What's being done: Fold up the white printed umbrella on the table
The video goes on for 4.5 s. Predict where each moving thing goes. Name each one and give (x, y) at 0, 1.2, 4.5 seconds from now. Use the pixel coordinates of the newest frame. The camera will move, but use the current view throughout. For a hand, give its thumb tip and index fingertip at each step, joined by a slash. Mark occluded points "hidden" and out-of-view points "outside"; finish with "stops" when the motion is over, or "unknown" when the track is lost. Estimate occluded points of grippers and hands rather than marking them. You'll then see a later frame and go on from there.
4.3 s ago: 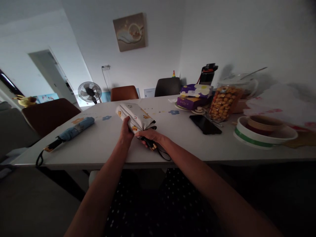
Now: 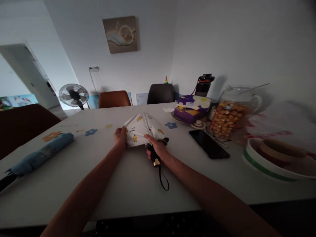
white printed umbrella: (144, 132) (159, 128) (153, 136)
left hand: (125, 127)/(126, 129) (153, 117)/(156, 120) (156, 124)/(159, 120)
right hand: (147, 135)/(147, 148) (150, 139)/(151, 147) (143, 149)/(147, 149)

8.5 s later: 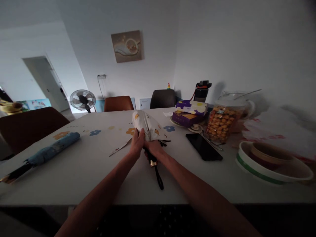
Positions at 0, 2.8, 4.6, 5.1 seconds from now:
white printed umbrella: (147, 130) (146, 135) (148, 131) (135, 133)
left hand: (144, 129)/(144, 131) (129, 129)/(129, 125) unknown
right hand: (140, 144)/(143, 147) (142, 145)/(143, 147) (146, 136)/(149, 144) (138, 143)/(143, 152)

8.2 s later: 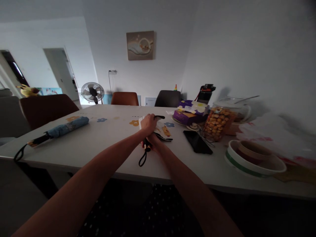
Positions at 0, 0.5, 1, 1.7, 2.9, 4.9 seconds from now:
white printed umbrella: (154, 129) (146, 127) (145, 125) (142, 122) (144, 122) (146, 128)
left hand: (157, 118)/(155, 120) (127, 126)/(128, 128) (129, 128)/(131, 130) (130, 126)/(130, 124) unknown
right hand: (142, 131)/(142, 136) (139, 134)/(141, 136) (150, 123)/(148, 131) (146, 124)/(148, 131) (141, 126)/(144, 133) unknown

